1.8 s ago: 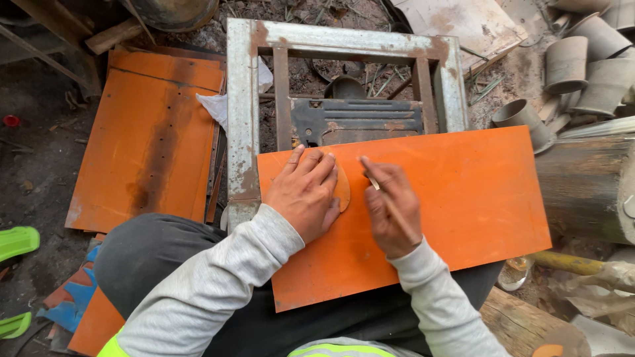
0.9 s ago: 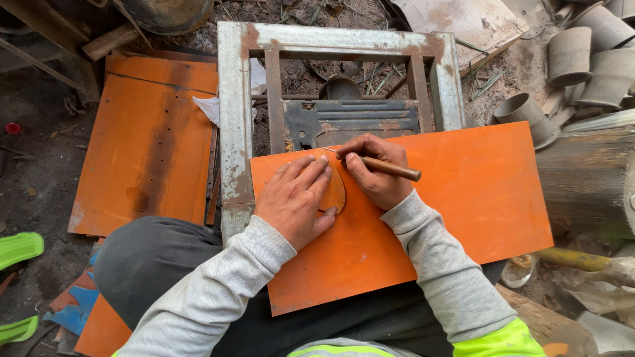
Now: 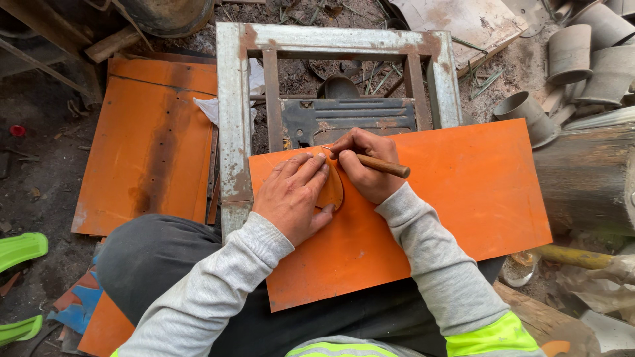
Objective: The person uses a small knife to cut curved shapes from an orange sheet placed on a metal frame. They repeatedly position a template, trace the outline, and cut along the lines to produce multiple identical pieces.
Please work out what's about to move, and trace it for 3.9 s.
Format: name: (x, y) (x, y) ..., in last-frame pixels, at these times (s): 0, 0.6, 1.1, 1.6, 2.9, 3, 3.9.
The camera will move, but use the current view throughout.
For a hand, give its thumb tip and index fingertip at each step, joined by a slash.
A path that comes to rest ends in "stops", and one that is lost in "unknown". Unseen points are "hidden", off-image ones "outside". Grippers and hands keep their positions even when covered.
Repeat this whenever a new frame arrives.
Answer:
large orange rectangular sheet: (402, 211) (402, 211) (402, 211) (402, 211) (387, 205) (387, 206) (406, 217)
small curved orange template: (331, 185) (329, 187) (330, 187) (328, 185) (306, 157) (307, 157) (300, 232)
wooden-handled scribing knife: (373, 163) (376, 248) (366, 258) (362, 258) (316, 98) (319, 97) (430, 170)
left hand: (329, 209)/(322, 167) (328, 209)/(320, 169) (322, 200)/(321, 182) (321, 200)/(321, 181) (331, 195)/(322, 180) (330, 196)/(322, 179) (278, 225)/(279, 215)
right hand: (346, 151)/(336, 152) (358, 221)/(351, 218) (343, 236)/(335, 230) (342, 232)/(338, 227) (300, 130)/(307, 131) (304, 128)/(309, 128) (393, 178)/(390, 180)

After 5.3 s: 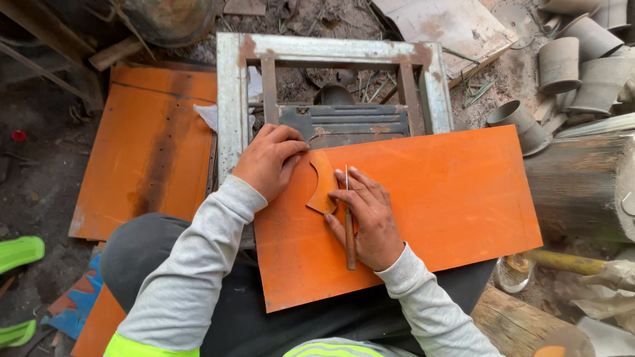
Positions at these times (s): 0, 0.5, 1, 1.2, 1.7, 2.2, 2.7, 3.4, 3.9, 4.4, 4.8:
wooden-handled scribing knife: (349, 224) (346, 226) (346, 226) (347, 225) (374, 223) (355, 228) stops
left hand: (297, 157)/(306, 148) (303, 157)/(311, 148) (307, 162)/(313, 150) (307, 162)/(313, 151) (307, 162)/(314, 151) (307, 162)/(313, 151) (308, 162)/(314, 151) (308, 163)/(314, 150) (296, 148)/(308, 135) (305, 162)/(312, 152) (305, 162)/(312, 152)
right hand: (330, 215)/(334, 194) (328, 216)/(330, 197) (328, 218)/(331, 197) (328, 217)/(331, 196) (350, 210)/(348, 189) (332, 218)/(337, 200) (332, 219)/(335, 203) stops

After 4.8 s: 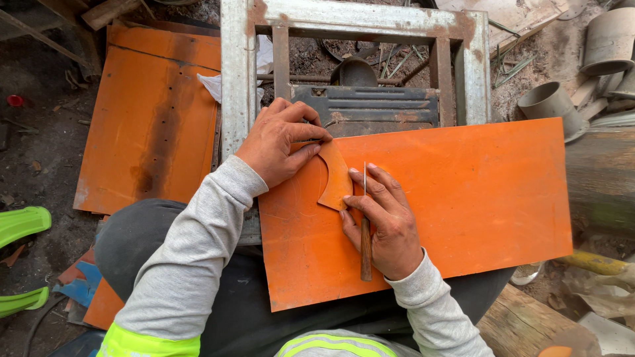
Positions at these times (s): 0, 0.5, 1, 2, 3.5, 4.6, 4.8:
large orange rectangular sheet: (416, 210) (416, 210) (416, 210) (416, 210) (416, 210) (400, 221) (403, 216)
small curved orange template: (336, 177) (336, 177) (337, 175) (333, 173) (334, 178) (351, 185) (354, 173)
wooden-handled scribing knife: (366, 227) (366, 227) (368, 226) (377, 158) (436, 196) (385, 231) (379, 220)
left hand: (318, 148)/(326, 137) (319, 148)/(327, 137) (319, 147)/(327, 136) (332, 204)/(319, 130) (339, 209)/(335, 166) (326, 138)/(339, 121) (270, 157)/(271, 136)
right hand: (344, 213)/(347, 201) (344, 212)/(348, 200) (344, 211)/(349, 199) (344, 169)/(349, 169) (404, 182)/(394, 175) (361, 221)/(369, 200) (359, 209)/(368, 191)

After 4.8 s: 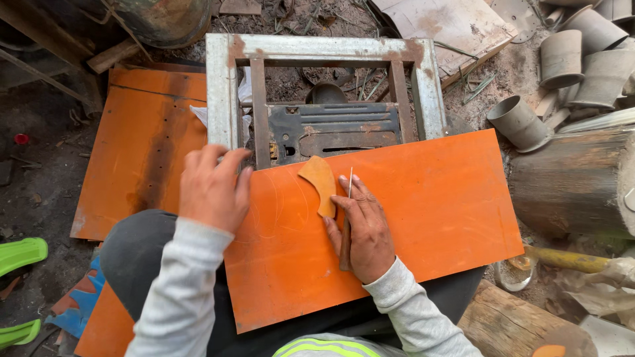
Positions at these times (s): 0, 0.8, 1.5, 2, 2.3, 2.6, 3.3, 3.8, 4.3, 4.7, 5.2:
large orange rectangular sheet: (371, 221) (379, 203) (376, 208) stops
small curved orange template: (321, 183) (336, 163) (333, 167) stops
wooden-handled scribing knife: (347, 225) (354, 207) (354, 207) (352, 208) (352, 209) (353, 208) (352, 209) (351, 207) (364, 196) (387, 145) (389, 140)
left hand: (244, 174)/(244, 155) (293, 144)/(304, 130) (312, 146)/(328, 137) (316, 145)/(326, 139) (314, 146)/(326, 139) (314, 147)/(325, 140) (311, 143)/(326, 139) (311, 142)/(324, 137) (327, 191)/(330, 161) (326, 205)/(322, 161) (330, 203)/(326, 162)
right hand: (329, 217)/(336, 199) (339, 197)/(347, 181) (336, 203)/(339, 177) (334, 204)/(337, 178) (334, 204)/(336, 179) (334, 204)/(336, 179) (331, 205)/(335, 181) (330, 206)/(335, 182) (346, 199)/(347, 174) (361, 136)/(357, 138) (362, 134)/(356, 138)

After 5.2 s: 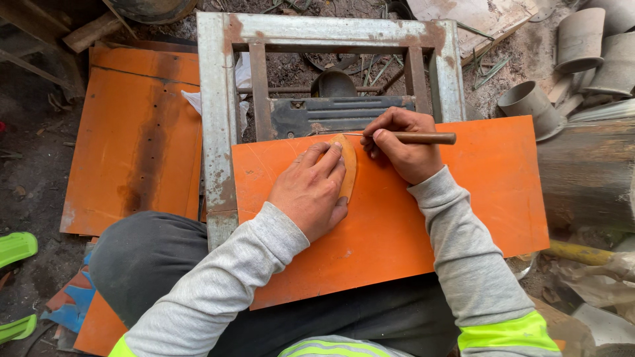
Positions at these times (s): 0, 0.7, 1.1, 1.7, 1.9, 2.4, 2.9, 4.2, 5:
large orange rectangular sheet: (390, 205) (390, 205) (390, 205) (386, 213) (384, 214) (382, 205) (385, 206) (386, 210) (389, 223)
small curved orange template: (345, 167) (343, 173) (345, 172) (338, 158) (336, 155) (324, 148) (340, 157) (336, 153) (302, 215)
wooden-handled scribing knife: (408, 137) (405, 251) (380, 258) (455, 206) (410, 123) (351, 88) (431, 66) (362, 173) (427, 198)
left hand: (342, 204)/(338, 160) (340, 205)/(336, 164) (339, 191)/(341, 178) (336, 192)/(339, 172) (344, 194)/(339, 175) (346, 191)/(339, 174) (339, 199)/(341, 165) (343, 201)/(319, 137) (309, 234)/(296, 201)
right hand: (378, 130)/(371, 134) (378, 233)/(366, 232) (360, 237)/(353, 228) (418, 188)/(411, 178) (376, 135)/(373, 133) (325, 118)/(331, 125) (390, 99)/(394, 104) (344, 165)/(337, 156) (393, 185)/(382, 179)

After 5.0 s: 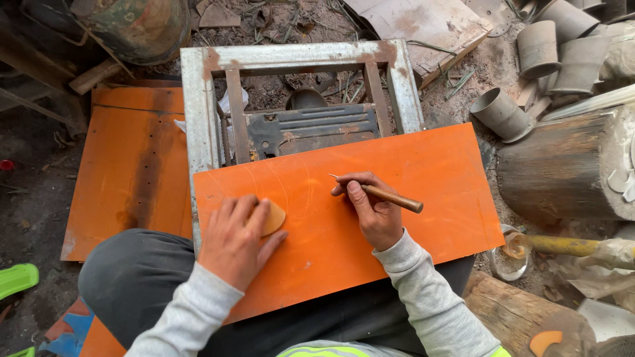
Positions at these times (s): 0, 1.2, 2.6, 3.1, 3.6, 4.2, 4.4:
small curved orange template: (270, 218) (324, 182) (324, 185) (322, 185) (322, 185) (323, 184) (328, 186)
wooden-handled scribing knife: (382, 194) (344, 216) hidden (344, 219) (344, 221) (345, 222) (388, 198)
left hand: (278, 237)/(263, 205) (300, 157)/(312, 151) (308, 158)/(314, 153) (308, 158)/(314, 153) (308, 158)/(313, 152) (320, 196)/(321, 171) (318, 200)/(320, 171)
right hand: (351, 185)/(341, 181) (323, 209)/(327, 185) unknown

